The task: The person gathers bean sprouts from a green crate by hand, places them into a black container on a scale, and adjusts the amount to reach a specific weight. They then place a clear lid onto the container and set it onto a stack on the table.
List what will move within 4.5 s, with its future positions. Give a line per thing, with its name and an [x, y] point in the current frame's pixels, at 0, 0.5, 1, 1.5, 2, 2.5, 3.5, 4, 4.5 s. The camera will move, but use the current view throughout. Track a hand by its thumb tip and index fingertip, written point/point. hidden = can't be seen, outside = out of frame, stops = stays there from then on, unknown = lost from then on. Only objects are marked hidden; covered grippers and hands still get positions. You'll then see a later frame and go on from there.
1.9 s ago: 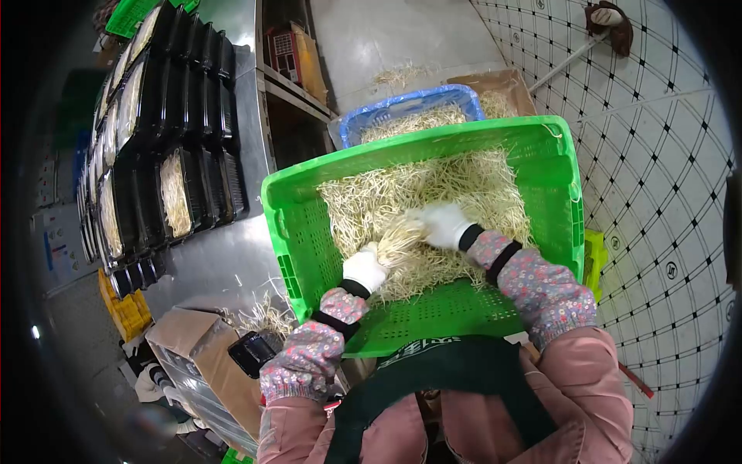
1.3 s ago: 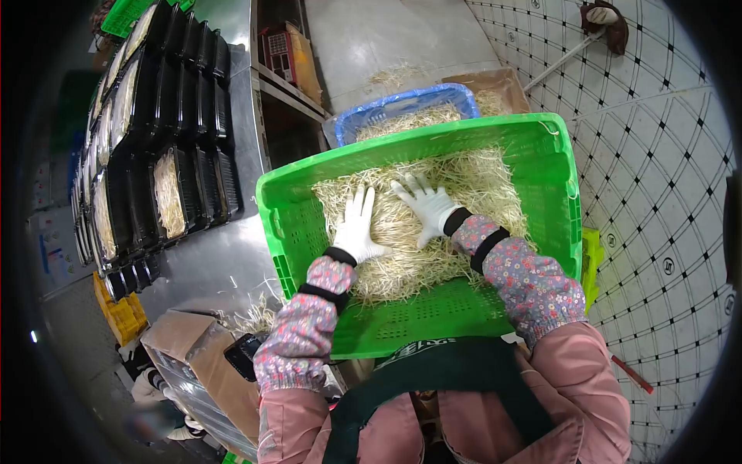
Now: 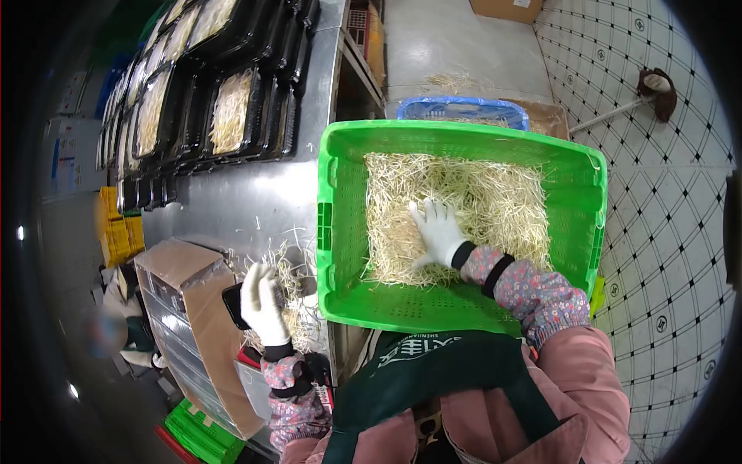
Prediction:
black plastic container: [241, 305] [254, 298] [258, 294] [204, 385] [254, 397] [258, 401] [254, 408] stops
bunch of bean sprouts: [412, 232] [415, 217] [425, 223] [275, 322] [249, 409] [258, 407] [254, 408] stops
left hand: [264, 281]/[253, 267] [232, 324]/[225, 333] [245, 320]/[248, 320] [212, 393]/[188, 418] [257, 413]/[248, 405] [260, 409]/[243, 406] [255, 430]/[243, 426] [253, 409]/[243, 405] [250, 420]/[234, 420]
right hand: [416, 262]/[417, 202] [430, 228]/[421, 186] [437, 237]/[437, 204] [304, 330]/[275, 300] [255, 408]/[240, 405] [271, 413]/[241, 405] [240, 335]/[234, 323] [251, 387]/[247, 381] [247, 330]/[235, 323]

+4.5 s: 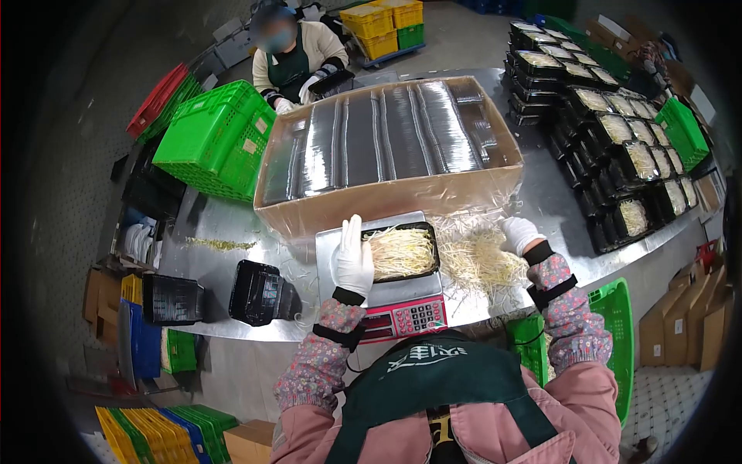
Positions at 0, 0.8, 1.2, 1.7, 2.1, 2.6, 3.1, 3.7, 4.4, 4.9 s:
black plastic container: [399, 252] [398, 251] [396, 255] [396, 255] [396, 255] [392, 254] [399, 253] [398, 255] [378, 249] [404, 255]
clear plastic lid: hidden hidden [482, 146] [407, 204] [385, 240] [392, 254] [401, 253] [399, 255] [380, 248] [405, 253]
bunch of bean sprouts: [400, 252] [406, 251] [396, 255] [396, 255] [396, 255] [392, 254] [399, 253] [398, 255] [378, 251] [403, 256]
left hand: [364, 245]/[359, 220] [406, 252]/[399, 230] [332, 257]/[332, 245] [303, 230]/[337, 219] [305, 251]/[298, 233] [353, 264]/[345, 246] [361, 242]/[364, 239] [371, 282]/[367, 282] [379, 269]/[398, 281] [265, 301]/[255, 301]
right hand: [501, 243]/[500, 228] [432, 189]/[434, 172] [481, 155]/[484, 147] [452, 202]/[437, 190] [448, 248]/[444, 239] [418, 250]/[412, 224] [423, 225]/[424, 225] [433, 265]/[442, 263] [345, 246]/[342, 217] [417, 242]/[415, 238]

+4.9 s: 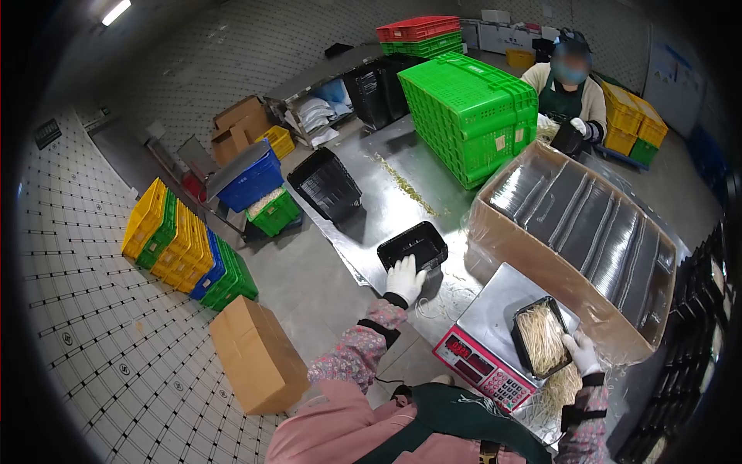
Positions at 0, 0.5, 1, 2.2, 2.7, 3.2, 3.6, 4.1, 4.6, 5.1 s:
black plastic container: [543, 338] [567, 371] hidden hidden hidden hidden hidden hidden hidden hidden
black plastic container: [413, 251] [424, 244] [549, 235] [601, 315] [613, 371] [602, 400] stops
clear plastic lid: [543, 336] [565, 369] hidden hidden hidden hidden hidden hidden hidden hidden
bunch of bean sprouts: [543, 338] [567, 371] hidden hidden hidden hidden hidden hidden hidden hidden
left hand: [422, 270]/[413, 261] [436, 243]/[427, 241] [564, 260]/[553, 252] [607, 347]/[605, 343] [610, 398]/[616, 395] [594, 429]/[612, 427] outside outside outside outside
right hand: [564, 339]/[563, 334] [585, 389]/[579, 388] unknown

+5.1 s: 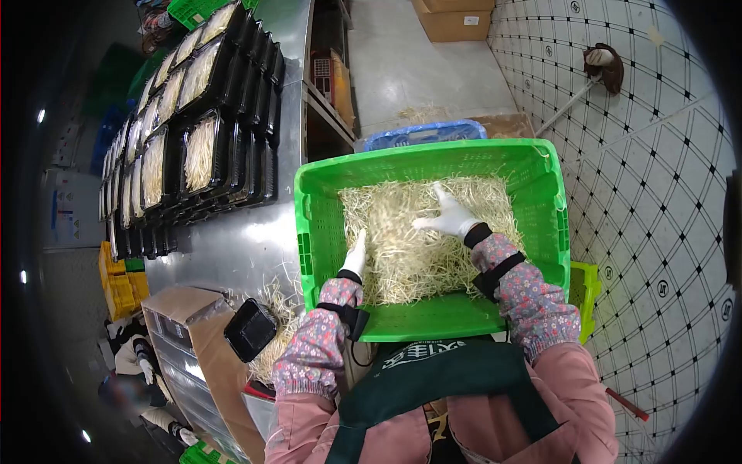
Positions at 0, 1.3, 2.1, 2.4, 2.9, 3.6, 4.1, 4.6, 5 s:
bunch of bean sprouts: hidden [387, 226] [400, 243] [403, 270] [405, 249] [415, 230] [401, 248] [416, 217] [419, 195]
left hand: [361, 230]/[366, 243] [367, 220]/[346, 208] [395, 259]/[378, 217] [394, 303]/[391, 246] [386, 270]/[378, 250] [386, 253]/[368, 230] [394, 244]/[400, 248] [238, 314]/[229, 304] [234, 358]/[230, 363]
right hand: [417, 224]/[435, 183] [385, 195]/[388, 179] [425, 256]/[410, 216] [432, 294]/[401, 255] [433, 247]/[420, 226] [437, 194]/[454, 181] [405, 266]/[404, 217] [416, 233]/[426, 203] [421, 212]/[423, 197]

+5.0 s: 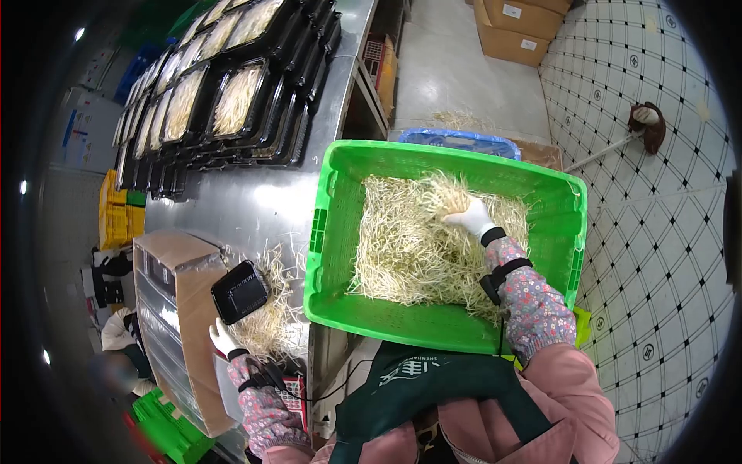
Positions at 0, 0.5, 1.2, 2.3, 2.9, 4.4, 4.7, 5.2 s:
black plastic container: [240, 292] [240, 291] [232, 289] [225, 390] [219, 402] stops
bunch of bean sprouts: [446, 200] [422, 208] [397, 215] [220, 386] [219, 402] stops
left hand: [215, 317]/[210, 321] [222, 307]/[221, 314] [215, 316]/[214, 315] [228, 399]/[211, 396] [213, 416]/[198, 413] [229, 403]/[209, 400] [229, 405]/[216, 398] [241, 401]/[211, 395]
right hand: [445, 217]/[449, 202] [416, 227]/[436, 187] [404, 245]/[398, 213] [236, 398]/[223, 391] [214, 384]/[179, 365] [219, 397]/[204, 387] [218, 393]/[214, 399] [228, 406]/[211, 387]

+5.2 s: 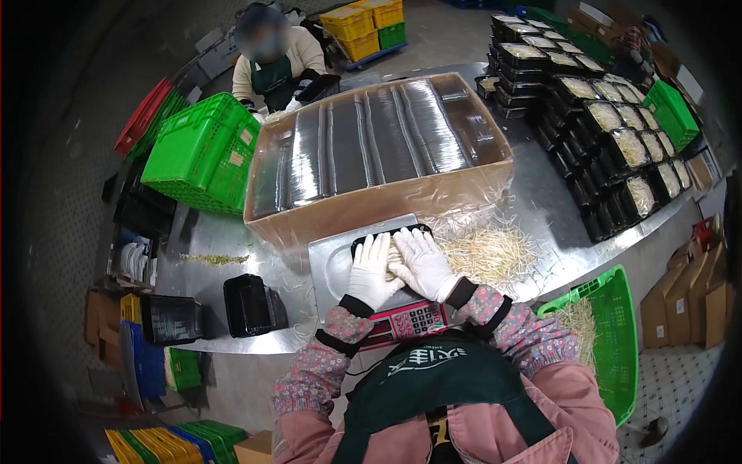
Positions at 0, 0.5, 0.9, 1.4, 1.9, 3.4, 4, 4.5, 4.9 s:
black plastic container: [394, 255] [371, 279] [344, 285] [393, 250] [390, 252] [398, 247] stops
bunch of bean sprouts: [394, 255] [381, 277] [353, 283] [400, 249] [390, 253] [393, 245] [399, 245] [399, 251] [399, 251]
left hand: [403, 280]/[386, 236] [382, 288]/[365, 258] [354, 299]/[334, 271] [401, 261]/[381, 226] [302, 255]/[300, 239] [402, 262]/[398, 236] [403, 254]/[399, 234] [346, 244]/[346, 230] [289, 248]/[319, 236]
right hand: [393, 268]/[400, 235] [388, 248]/[388, 225] [400, 243]/[397, 214] [492, 256]/[495, 236] [500, 235]/[503, 233] [392, 260]/[391, 233] [392, 247]/[405, 220] [466, 151]/[473, 151] [494, 118]/[491, 113]

